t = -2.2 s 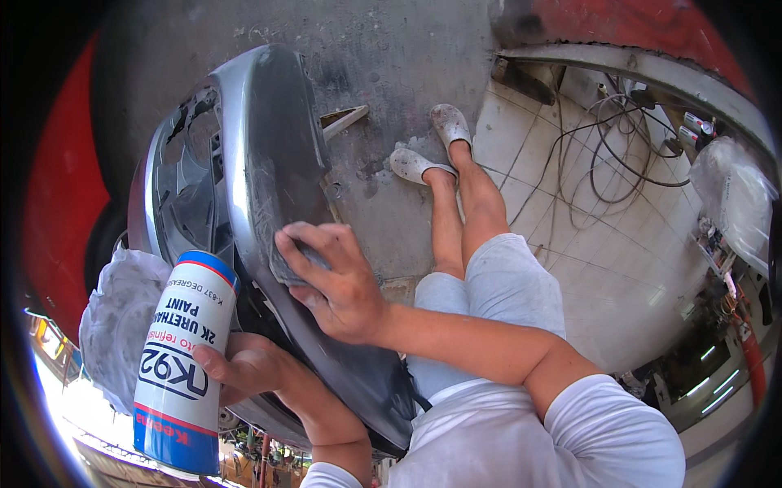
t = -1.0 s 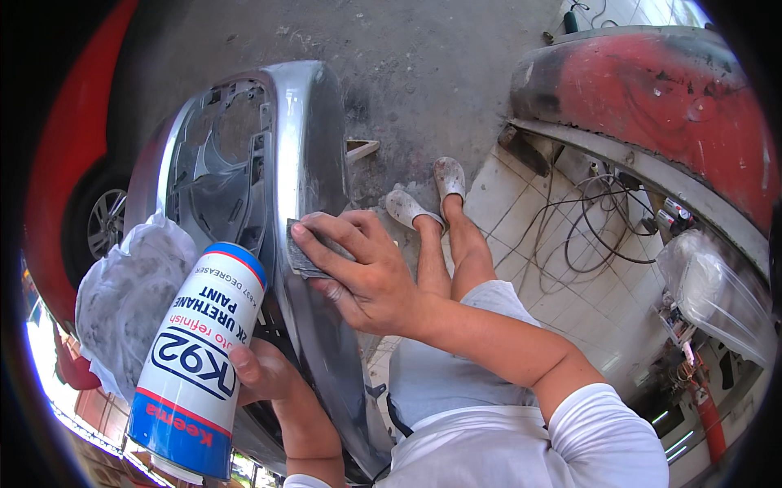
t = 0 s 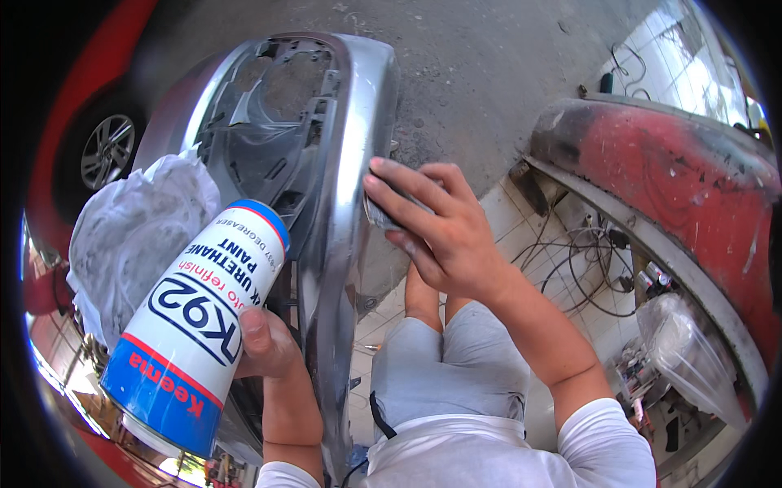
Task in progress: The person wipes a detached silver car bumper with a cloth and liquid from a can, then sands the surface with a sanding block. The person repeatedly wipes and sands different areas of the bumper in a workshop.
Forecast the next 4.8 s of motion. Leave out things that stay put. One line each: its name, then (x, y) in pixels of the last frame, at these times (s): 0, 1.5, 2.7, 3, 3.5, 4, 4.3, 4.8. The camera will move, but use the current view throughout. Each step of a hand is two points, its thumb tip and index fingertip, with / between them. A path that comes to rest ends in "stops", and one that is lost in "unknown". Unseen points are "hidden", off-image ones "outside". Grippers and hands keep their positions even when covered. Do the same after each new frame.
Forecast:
blue and white K92 degreaser can: (202, 327) (163, 252) (178, 260) (171, 254) (205, 226) (206, 219) (208, 234) (222, 240)
stained white cloth: (137, 238) (122, 248) (133, 239) (127, 242) (134, 217) (137, 210) (140, 217) (151, 175)
green can cap: hidden (142, 281) (151, 268) (143, 273) (146, 262) (150, 254) (150, 258) hidden
left hand: (240, 308)/(157, 315) (213, 248)/(140, 271) (228, 248)/(139, 273) (226, 249)/(138, 274) (253, 244)/(176, 243) (255, 243)/(183, 235) (254, 248)/(175, 238) (284, 239)/(232, 237)
right hand: (394, 229)/(369, 180) (386, 239)/(358, 201) (408, 257)/(374, 229) (469, 242)/(432, 210) (406, 242)/(367, 210) (407, 216)/(377, 182) (403, 245)/(367, 210) (384, 279)/(358, 239)

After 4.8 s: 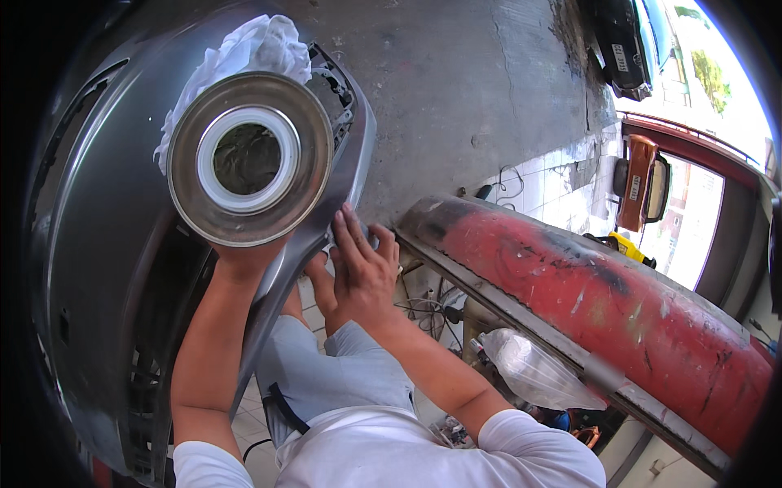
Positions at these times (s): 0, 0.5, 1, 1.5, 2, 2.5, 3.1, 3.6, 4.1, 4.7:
blue and white K92 degreaser can: (249, 160) (212, 184) (209, 173) (211, 171) (232, 189) (242, 188) (247, 188) (241, 179) (202, 297) (337, 439)
stained white cloth: (244, 59) (241, 70) (239, 78) (248, 76) (268, 89) (284, 99) (289, 97) (286, 89) (230, 126) (436, 196)
small grey sandpaper piece: hidden (339, 208) (339, 209) (335, 212) (319, 242) (334, 219) (346, 203) (321, 206) hidden hidden
left hand: (295, 191)/(276, 162) (282, 185)/(225, 142) (262, 183)/(200, 144) (255, 184)/(189, 138) (261, 203)/(210, 152) (275, 199)/(223, 151) (282, 202)/(219, 141) (272, 192)/(210, 137) (241, 270)/(148, 196) (380, 415)/(325, 419)
right hand: (337, 257)/(338, 219) (342, 235)/(347, 199) (329, 239)/(343, 201) (319, 242)/(342, 201) (307, 244)/(340, 209) (307, 230)/(342, 193) (324, 214)/(350, 183) (314, 219)/(339, 191) (411, 233)/(402, 216) (450, 206)/(435, 183)

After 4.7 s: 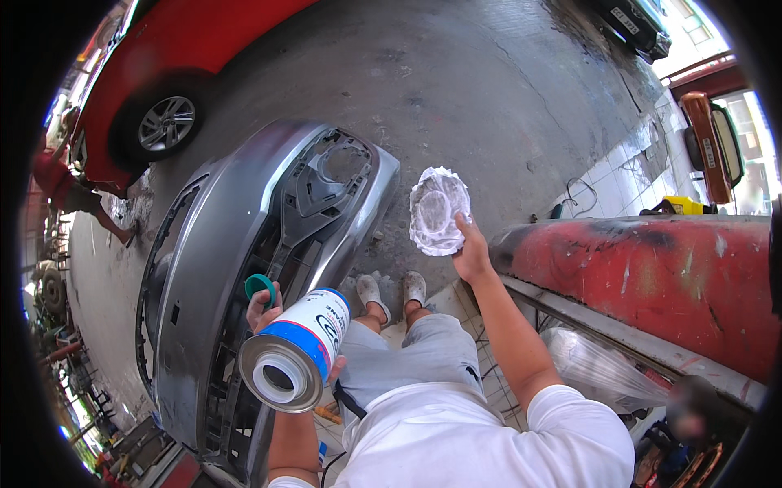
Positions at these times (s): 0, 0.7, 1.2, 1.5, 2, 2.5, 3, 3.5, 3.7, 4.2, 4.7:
blue and white K92 degreaser can: (299, 345) (251, 353) (216, 325) (205, 315) (231, 257) (250, 191) (273, 186) (292, 192) (297, 209) (285, 393) outside
stained white cloth: (439, 212) (387, 191) (390, 238) (413, 200) (381, 175) (374, 236) (392, 195) (386, 174) (390, 173) (333, 257) (383, 337)
green can cap: (259, 289) (222, 315) (196, 286) (189, 278) (204, 228) (234, 157) (255, 154) (270, 152) (275, 160) (237, 350) outside
left hand: (351, 356)/(282, 312) (294, 357)/(229, 330) (255, 333)/(198, 300) (242, 326)/(188, 292) (247, 288)/(201, 237) (277, 221)/(214, 168) (292, 208)/(239, 162) (264, 186)/(270, 156) (289, 213)/(264, 170) (318, 439)/(217, 365) outside
right hand: (448, 216)/(440, 204) (369, 188)/(379, 167) (378, 229)/(396, 195) (400, 190)/(418, 172) (367, 175)/(374, 160) (363, 238)/(389, 209) (377, 177)/(392, 176) (381, 160)/(380, 163) (387, 165)/(390, 159) (317, 282)/(313, 250) (372, 327)/(371, 322)

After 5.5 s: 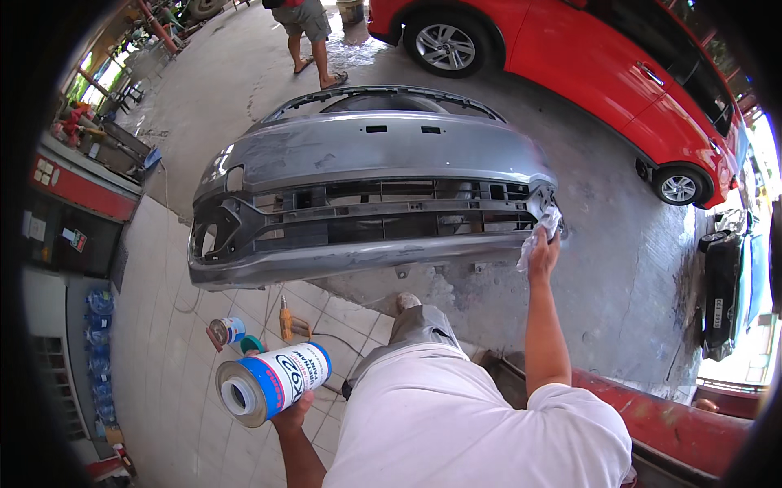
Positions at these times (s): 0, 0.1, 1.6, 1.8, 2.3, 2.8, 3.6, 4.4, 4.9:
blue and white K92 degreaser can: (276, 381) (272, 370) (167, 307) (168, 303) (170, 305) (192, 311) (405, 376) (424, 384) (440, 377)
stained white cloth: (540, 232) (544, 213) (339, 143) (297, 127) (280, 152) (364, 172) (416, 338) (428, 395) (445, 389)
green can cap: (252, 345) (249, 335) (167, 280) (166, 276) (171, 274) (194, 269) (374, 350) (432, 383) hidden
left hand: (311, 393)/(249, 354) (302, 382)/(242, 345) (185, 317)/(163, 287) (184, 311)/(165, 284) (190, 320)/(167, 283) (209, 331)/(193, 283) (383, 406)/(377, 371) (442, 409)/(446, 382) (444, 383)/(453, 371)
right hand: (539, 230)/(541, 225) (538, 205)/(543, 199) (325, 149)/(341, 125) (272, 134)/(288, 114) (278, 169)/(268, 148) (372, 144)/(369, 148) (423, 365)/(409, 349) (432, 395)/(426, 372) (450, 382)/(439, 376)

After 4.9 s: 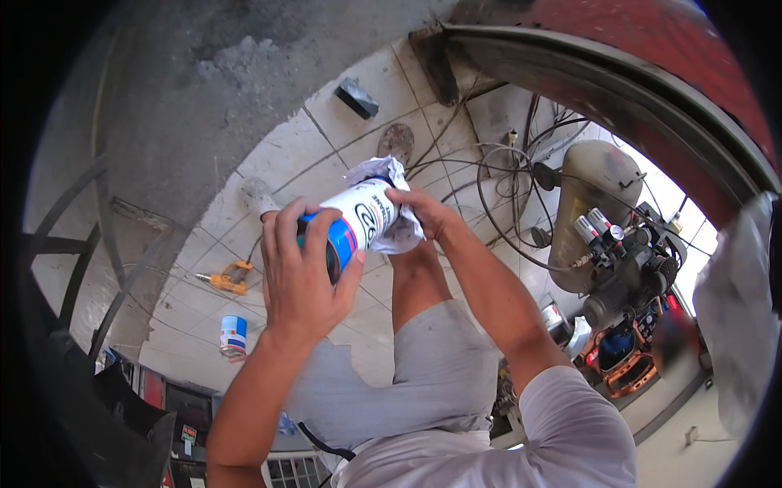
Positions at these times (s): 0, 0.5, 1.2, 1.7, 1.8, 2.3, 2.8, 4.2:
blue and white K92 degreaser can: (348, 226) (330, 147) hidden hidden hidden hidden hidden hidden
stained white cloth: (393, 207) (364, 107) outside hidden hidden hidden (121, 485) (114, 473)
left hand: (354, 257)/(337, 217) (351, 174)/(344, 157) outside unknown
right hand: (384, 192)/(364, 190) (360, 120)/(373, 108) outside/(170, 453) unknown

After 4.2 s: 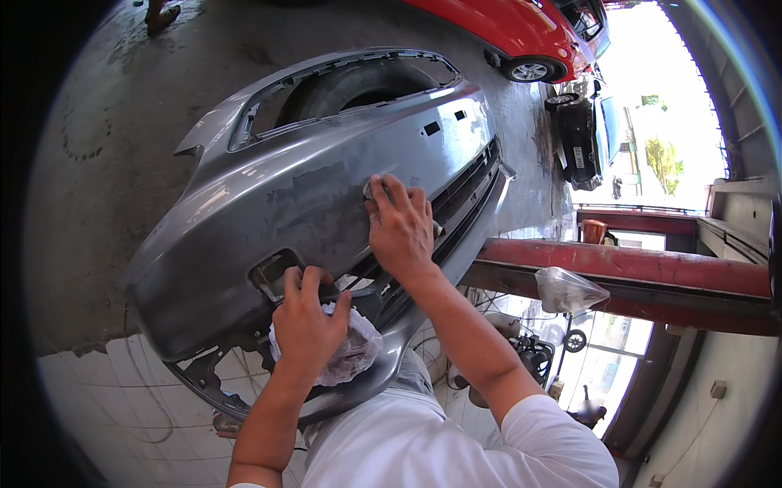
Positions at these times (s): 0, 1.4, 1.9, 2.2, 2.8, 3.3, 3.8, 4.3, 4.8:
stained white cloth: (336, 345) (332, 342) (329, 341) (332, 342) (333, 344) (331, 345) (308, 359) (302, 345) (293, 333)
dark sanding block: (397, 205) (389, 159) (377, 177) (370, 205) (341, 205) (328, 224) (365, 179) (374, 250) (335, 233)
left hand: (345, 298)/(325, 282) (346, 293)/(328, 282) (347, 292)/(326, 287) (347, 290)/(327, 287) (350, 294)/(332, 288) (347, 301)/(336, 297) (310, 307)/(296, 302) (315, 291)/(290, 267) (304, 282)/(281, 259)
right hand: (370, 207)/(376, 182) (367, 156)/(368, 132) (353, 181)/(355, 152) (342, 206)/(342, 180) (310, 214)/(306, 182) (302, 219)/(293, 193) (337, 182)/(338, 151) (354, 269)/(341, 241) (314, 259)/(296, 234)

